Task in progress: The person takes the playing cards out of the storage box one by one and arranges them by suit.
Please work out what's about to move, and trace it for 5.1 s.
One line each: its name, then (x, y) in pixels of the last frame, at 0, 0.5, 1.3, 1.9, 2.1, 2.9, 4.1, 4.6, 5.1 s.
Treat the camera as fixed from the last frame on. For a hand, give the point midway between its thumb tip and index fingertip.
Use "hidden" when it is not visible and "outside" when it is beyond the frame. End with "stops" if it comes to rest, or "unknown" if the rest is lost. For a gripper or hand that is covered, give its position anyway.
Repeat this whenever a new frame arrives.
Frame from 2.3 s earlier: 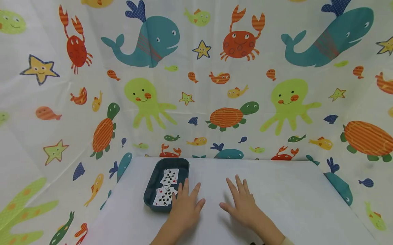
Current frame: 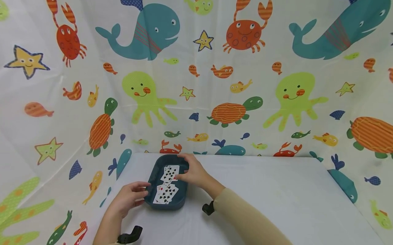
black spades playing card: (171, 173) (171, 173) (167, 173) (166, 172) (166, 173) (165, 171) (190, 166) (202, 176) (204, 177)
right hand: (172, 166) (165, 167) (161, 174) (161, 175) (162, 175) (160, 171) (184, 166) (198, 176) (200, 178)

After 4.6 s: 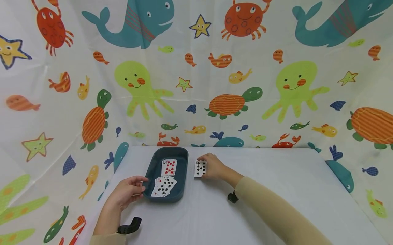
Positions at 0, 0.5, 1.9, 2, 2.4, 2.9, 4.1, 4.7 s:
right hand: (196, 169) (198, 171) (165, 164) (163, 166) (160, 168) (162, 169) (162, 169) (161, 166)

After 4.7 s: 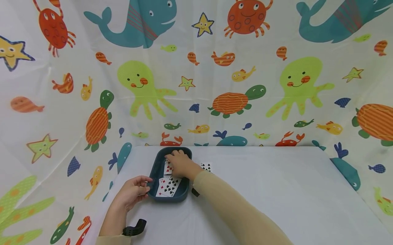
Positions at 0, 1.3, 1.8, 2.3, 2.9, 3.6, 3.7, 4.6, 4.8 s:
ten of hearts playing card: (169, 167) (185, 163) (207, 165) (220, 168) (223, 170) hidden hidden (223, 169) (223, 169)
right hand: (165, 166) (179, 163) (201, 164) (215, 168) (218, 169) (204, 167) (200, 167) (164, 164) (162, 166)

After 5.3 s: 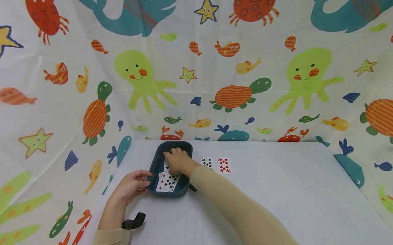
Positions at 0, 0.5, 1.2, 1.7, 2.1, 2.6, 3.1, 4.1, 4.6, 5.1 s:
black four playing card: (167, 165) (167, 165) (167, 164) (166, 160) (170, 157) (180, 158) (203, 160) (239, 165) stops
right hand: (162, 163) (164, 162) (163, 162) (161, 159) (164, 157) (174, 157) (196, 158) (235, 164) (237, 164) (222, 161)

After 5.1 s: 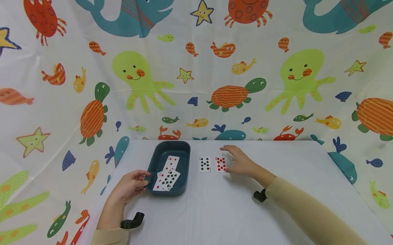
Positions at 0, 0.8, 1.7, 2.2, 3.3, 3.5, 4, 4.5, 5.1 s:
low diamonds playing card: (171, 163) (171, 163) (166, 167) (164, 165) (163, 161) (162, 158) (162, 151) (171, 149) (198, 157)
right hand: (219, 160) (170, 158) (165, 165) (161, 161) (157, 157) (156, 155) (155, 150) (163, 149) (189, 157)

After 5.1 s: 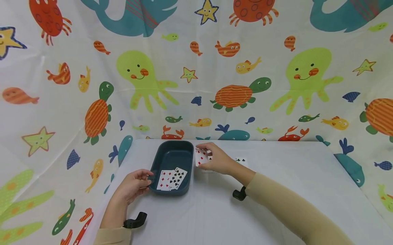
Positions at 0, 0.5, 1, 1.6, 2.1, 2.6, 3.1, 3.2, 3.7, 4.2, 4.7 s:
low diamonds playing card: (201, 157) (230, 165) (252, 167) (259, 165) stops
right hand: (193, 157) (223, 164) (244, 167) (252, 165) (249, 164) (230, 164) (198, 168) (192, 168) (171, 167) (164, 176) (168, 178)

